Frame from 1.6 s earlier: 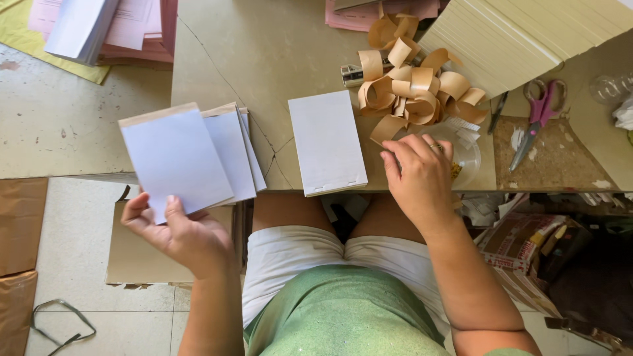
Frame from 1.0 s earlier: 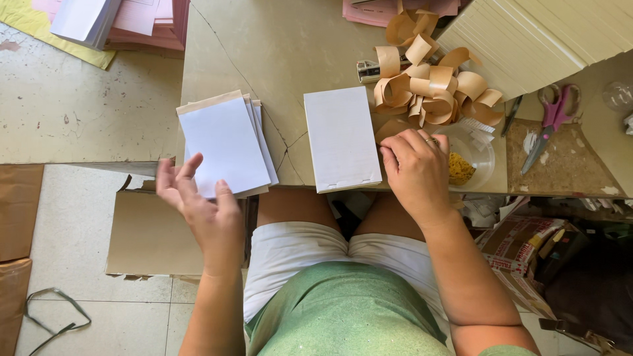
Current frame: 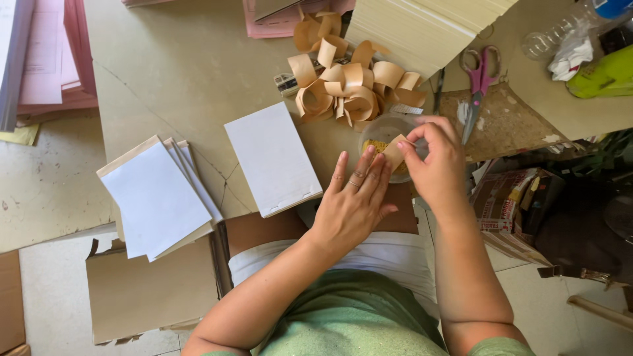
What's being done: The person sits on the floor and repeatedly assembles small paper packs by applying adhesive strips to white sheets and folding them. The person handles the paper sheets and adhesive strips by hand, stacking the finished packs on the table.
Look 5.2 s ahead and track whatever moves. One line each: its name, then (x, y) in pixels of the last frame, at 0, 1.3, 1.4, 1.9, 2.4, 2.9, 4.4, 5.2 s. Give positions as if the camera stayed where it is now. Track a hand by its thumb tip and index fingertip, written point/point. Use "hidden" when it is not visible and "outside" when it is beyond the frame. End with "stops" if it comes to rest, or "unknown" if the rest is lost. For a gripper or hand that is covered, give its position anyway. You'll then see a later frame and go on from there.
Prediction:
brown gummed paper strip: (393, 153) (394, 156) (380, 161) (345, 191) (305, 226) (292, 209) stops
left hand: (400, 206)/(389, 164) (381, 163)/(363, 167) (375, 163)/(360, 165) (370, 178)/(357, 181) (279, 232)/(279, 242) (265, 218)/(267, 232) (259, 211)/(262, 232) (280, 201)/(262, 229)
right hand: (399, 143)/(411, 142) (398, 155)/(424, 127) (368, 196)/(388, 152) (379, 176)/(376, 152) (330, 211)/(333, 217) (321, 190)/(327, 203) (336, 168)/(333, 191) (298, 187)/(322, 186)

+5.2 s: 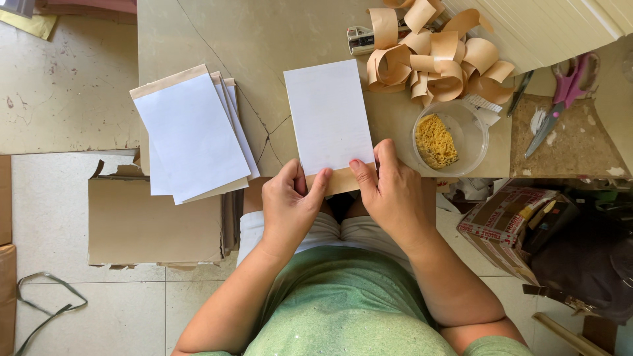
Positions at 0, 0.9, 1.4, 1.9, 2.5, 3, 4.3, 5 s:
white notepad with cardboard back: (330, 126) (334, 126) (336, 128) (356, 232) (336, 170) (338, 171) (341, 171) (339, 158)
brown gummed paper strip: (340, 180) (347, 179) (357, 203) (373, 243) hidden hidden (333, 119) (333, 115)
left hand: (328, 170)/(301, 196) (322, 198)/(314, 213) (348, 202)/(351, 196) (348, 251)/(337, 263) (329, 112)/(324, 110) (331, 109)/(324, 122) (335, 134)/(325, 131) (360, 178)/(362, 167)
right hand: (352, 160)/(376, 164) (400, 161)/(390, 155) (361, 192)/(357, 190) (424, 259)/(395, 232) (355, 110)/(353, 116) (349, 108)/(353, 113) (352, 129)/(351, 130) (291, 112)/(300, 112)

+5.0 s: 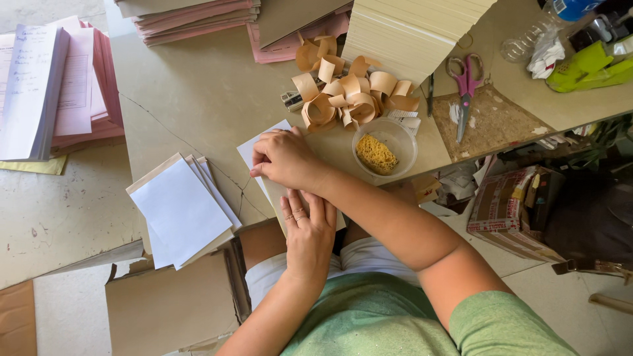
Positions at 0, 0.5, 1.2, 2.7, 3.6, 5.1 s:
white notepad with cardboard back: (305, 195) (301, 196) (193, 214) (172, 218) stops
brown gummed paper strip: (286, 163) (284, 161) (204, 159) (152, 178) stops
brown gummed paper strip: hidden hidden hidden (363, 125) (376, 147) hidden
left hand: (321, 204)/(319, 194) (342, 206)/(315, 187) (135, 261)/(138, 233) (334, 203)/(319, 188) (385, 189)/(376, 155) (363, 162)/(345, 171)
right hand: (252, 170)/(259, 168) (316, 140)/(323, 143) (302, 194)/(285, 186) (385, 110)/(383, 109) (378, 141)/(388, 139) (361, 172)/(365, 149)

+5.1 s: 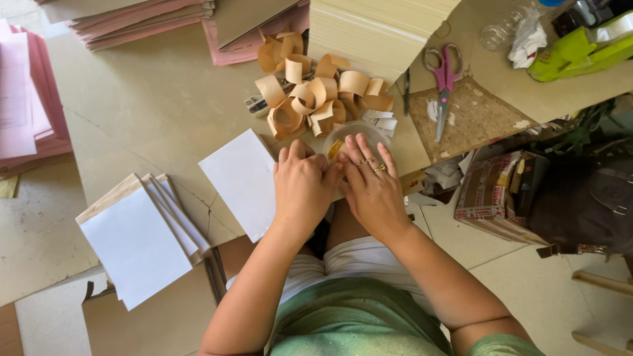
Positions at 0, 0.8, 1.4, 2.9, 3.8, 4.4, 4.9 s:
white notepad with cardboard back: (244, 182) (244, 182) (244, 182) (244, 182) (244, 182) (255, 190) (252, 229)
brown gummed paper strip: hidden (301, 247) (285, 227) (287, 224) (283, 221) (273, 237) (259, 257)
left hand: (340, 169)/(322, 179) (289, 257)/(275, 267) (259, 243)/(263, 257) (260, 235)/(261, 257) (282, 239)/(272, 229) (278, 246)/(282, 236) (248, 281)/(255, 284)
right hand: (338, 180)/(341, 156) (315, 232)/(318, 234) (308, 205)/(314, 212) (312, 193)/(312, 202) (306, 225)/(287, 204) (285, 230)/(276, 223) (269, 254)/(262, 236)

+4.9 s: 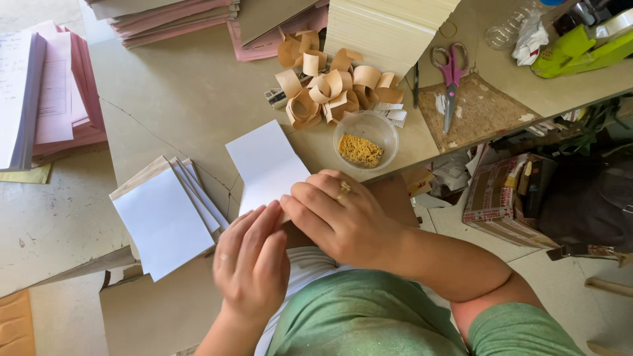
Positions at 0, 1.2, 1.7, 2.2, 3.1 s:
white notepad with cardboard back: (275, 196) (299, 206) (294, 200) (296, 199) (284, 237)
brown gummed paper strip: (284, 216) hidden (270, 166) (290, 182) (338, 220)
left hand: (275, 234)/(279, 242) (276, 165)/(272, 161) (301, 188)/(302, 178) (304, 193)/(306, 183) (224, 242)/(230, 224)
right hand: (293, 210)/(286, 198) (277, 157)/(279, 157) (297, 146)/(287, 142) (240, 181)/(257, 166) (321, 171)/(309, 184)

